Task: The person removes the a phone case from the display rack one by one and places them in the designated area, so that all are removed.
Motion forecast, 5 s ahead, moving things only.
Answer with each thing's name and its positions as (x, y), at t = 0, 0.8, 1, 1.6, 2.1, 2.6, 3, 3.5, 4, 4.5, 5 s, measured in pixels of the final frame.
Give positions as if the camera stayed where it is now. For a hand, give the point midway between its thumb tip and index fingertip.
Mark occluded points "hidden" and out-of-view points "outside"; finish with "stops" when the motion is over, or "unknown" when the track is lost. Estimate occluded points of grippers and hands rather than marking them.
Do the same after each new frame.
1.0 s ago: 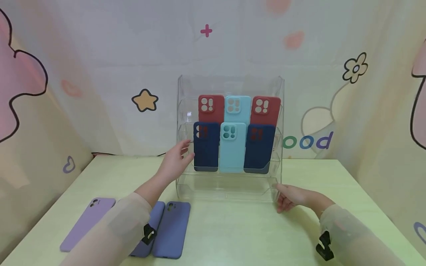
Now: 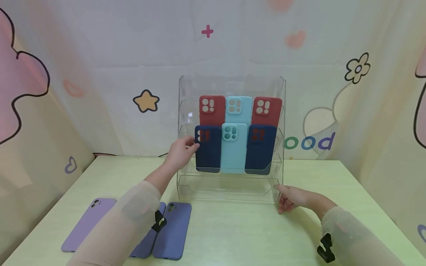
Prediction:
navy blue phone case: (208, 149) (201, 140) (199, 142) (203, 168) (204, 197) (206, 209) (206, 221) (204, 232) stops
left hand: (202, 141) (195, 137) (193, 140) (196, 164) (197, 188) (199, 197) (199, 207) (200, 214) (200, 211) (205, 216) (218, 241)

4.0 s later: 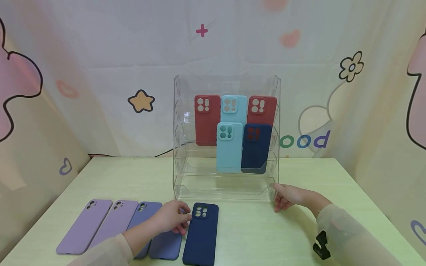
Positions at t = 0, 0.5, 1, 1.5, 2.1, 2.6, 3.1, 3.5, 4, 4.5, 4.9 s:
navy blue phone case: (256, 149) (256, 149) (256, 149) (256, 149) (256, 149) (256, 149) (256, 149) (257, 146) (268, 134) (268, 154) (263, 170)
left hand: (196, 211) (201, 215) (215, 240) (211, 237) (180, 167) (184, 173) stops
right hand: (272, 190) (272, 190) (272, 190) (272, 190) (271, 182) (278, 150) (266, 142) (266, 142) (276, 135) (277, 151) (273, 164)

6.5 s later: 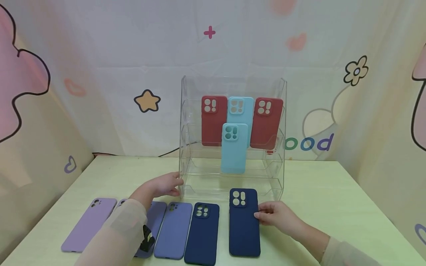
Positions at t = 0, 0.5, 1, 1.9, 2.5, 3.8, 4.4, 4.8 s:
navy blue phone case: (244, 222) (240, 233) (233, 233) stops
light blue phone case: (234, 148) (234, 148) (234, 148) (234, 148) (234, 148) (236, 149) (242, 145) (245, 166)
right hand: (253, 209) (248, 214) (243, 211) (239, 192) (245, 153) (244, 150) (250, 149) (253, 166)

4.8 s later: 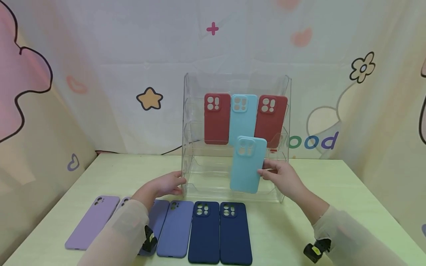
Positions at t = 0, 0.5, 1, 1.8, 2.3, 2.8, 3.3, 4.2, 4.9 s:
light blue phone case: (248, 165) (257, 183) (262, 200) (268, 225) (268, 229) (266, 232) stops
right hand: (257, 165) (265, 181) (268, 195) (275, 217) (274, 220) (272, 218) (272, 199) (281, 131) (278, 120)

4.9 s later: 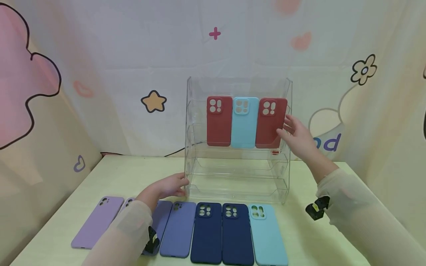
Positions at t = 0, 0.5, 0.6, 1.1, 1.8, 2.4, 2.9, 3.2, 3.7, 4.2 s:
red phone case: (272, 123) (270, 124) (271, 124) (275, 113) (283, 118) (283, 146) (278, 166) (280, 172) (284, 189) (289, 202)
right hand: (279, 121) (277, 122) (278, 122) (283, 114) (289, 120) (292, 146) (287, 163) (287, 168) (291, 182) (296, 194)

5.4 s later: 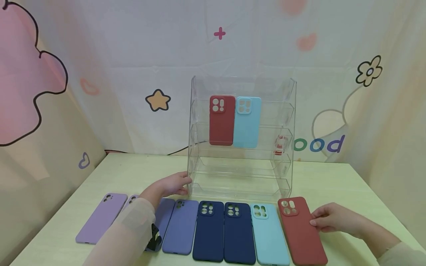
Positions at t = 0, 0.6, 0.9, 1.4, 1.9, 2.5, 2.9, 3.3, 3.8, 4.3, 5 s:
light blue phone case: (248, 122) (248, 122) (248, 122) (248, 122) (248, 122) (248, 122) (248, 122) (248, 122) (247, 123) (254, 116) (258, 128)
right hand: (306, 217) (303, 221) (303, 221) (295, 203) (277, 167) (265, 140) (260, 125) (258, 120) (257, 123) (263, 119) (267, 131)

